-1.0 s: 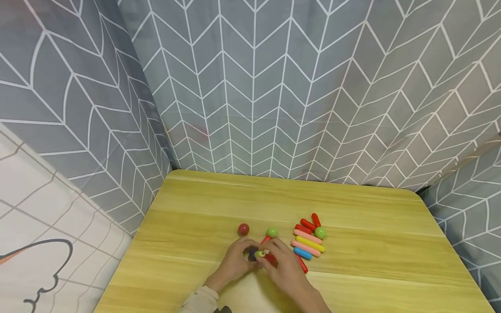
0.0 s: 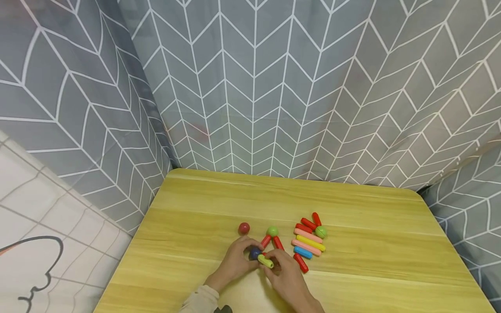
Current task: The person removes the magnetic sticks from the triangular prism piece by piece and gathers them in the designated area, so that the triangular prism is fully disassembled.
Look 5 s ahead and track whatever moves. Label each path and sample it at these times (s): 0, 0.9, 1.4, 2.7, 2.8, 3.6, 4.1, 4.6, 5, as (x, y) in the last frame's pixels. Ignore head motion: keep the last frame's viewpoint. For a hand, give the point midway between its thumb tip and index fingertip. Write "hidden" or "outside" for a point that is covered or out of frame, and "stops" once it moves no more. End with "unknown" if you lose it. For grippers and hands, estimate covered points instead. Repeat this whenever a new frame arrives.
light green magnetic stick: (265, 261) (267, 266) (267, 265) (296, 265) (300, 264) (300, 268) stops
right hand: (261, 266) (260, 269) (260, 268) (291, 266) (294, 266) (296, 269) stops

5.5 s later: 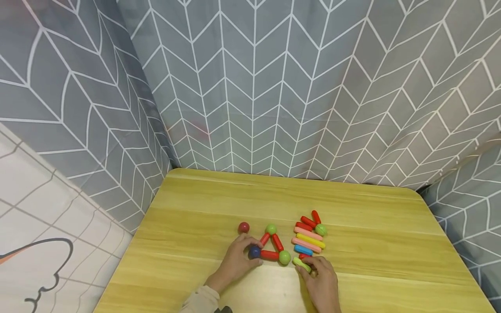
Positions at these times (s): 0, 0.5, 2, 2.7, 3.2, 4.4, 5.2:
short red magnetic stick: (305, 256) (304, 256) (315, 264) stops
right hand: (298, 266) (299, 265) (276, 263) stops

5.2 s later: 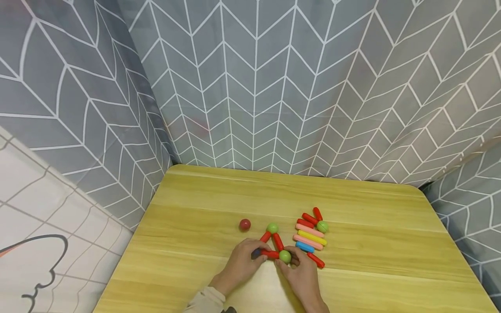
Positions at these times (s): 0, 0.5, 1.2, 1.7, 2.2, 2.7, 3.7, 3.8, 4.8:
green magnetic ball: (285, 256) (286, 256) (289, 260) (292, 261) (326, 246) (332, 238) stops
right hand: (277, 256) (279, 255) (281, 260) (284, 259) (319, 242) (330, 236) (328, 235) stops

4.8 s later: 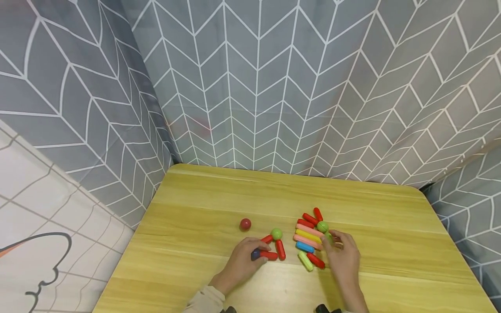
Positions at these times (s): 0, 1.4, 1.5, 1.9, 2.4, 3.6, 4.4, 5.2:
right hand: (324, 237) (264, 261) (264, 261) (264, 263) (264, 263) (257, 258) (258, 258) (263, 259)

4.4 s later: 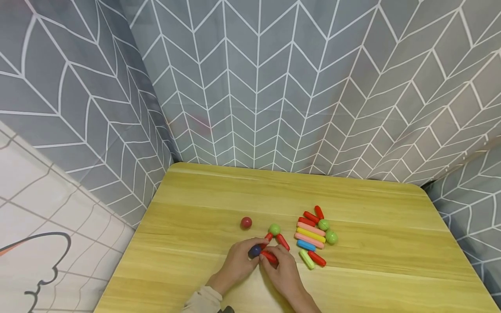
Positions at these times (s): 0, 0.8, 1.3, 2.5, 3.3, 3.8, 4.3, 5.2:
dark blue magnetic ball: (255, 250) (255, 251) (255, 251) (255, 251) (253, 243) (263, 253) (265, 255) (307, 244)
short red magnetic stick: (269, 256) (275, 260) (293, 260) (303, 262) stops
left hand: (264, 251) (264, 252) (264, 251) (264, 251) (260, 245) (270, 255) (273, 258) (259, 239)
right hand: (259, 256) (264, 257) (283, 257) (295, 260) (275, 258) (264, 257) (262, 258) (304, 245)

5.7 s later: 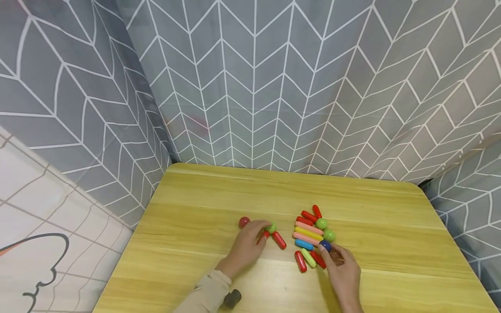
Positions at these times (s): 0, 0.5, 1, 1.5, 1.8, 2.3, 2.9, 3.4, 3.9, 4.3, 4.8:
green magnetic ball: (272, 229) (268, 239) (266, 247) (263, 257) stops
short red magnetic stick: (265, 237) (263, 254) (267, 264) (272, 270) (271, 270) (272, 271) (272, 271) (274, 268) (277, 269) stops
short red magnetic stick: (279, 240) (279, 247) (280, 250) (278, 251) (277, 251) (276, 251) (276, 252) (275, 250) stops
left hand: (267, 233) (267, 240) (266, 251) (267, 262) stops
right hand: (323, 246) (325, 251) (326, 250) (326, 250) (327, 248) (328, 245) (292, 253) (274, 266) (267, 269) (267, 266) (265, 264)

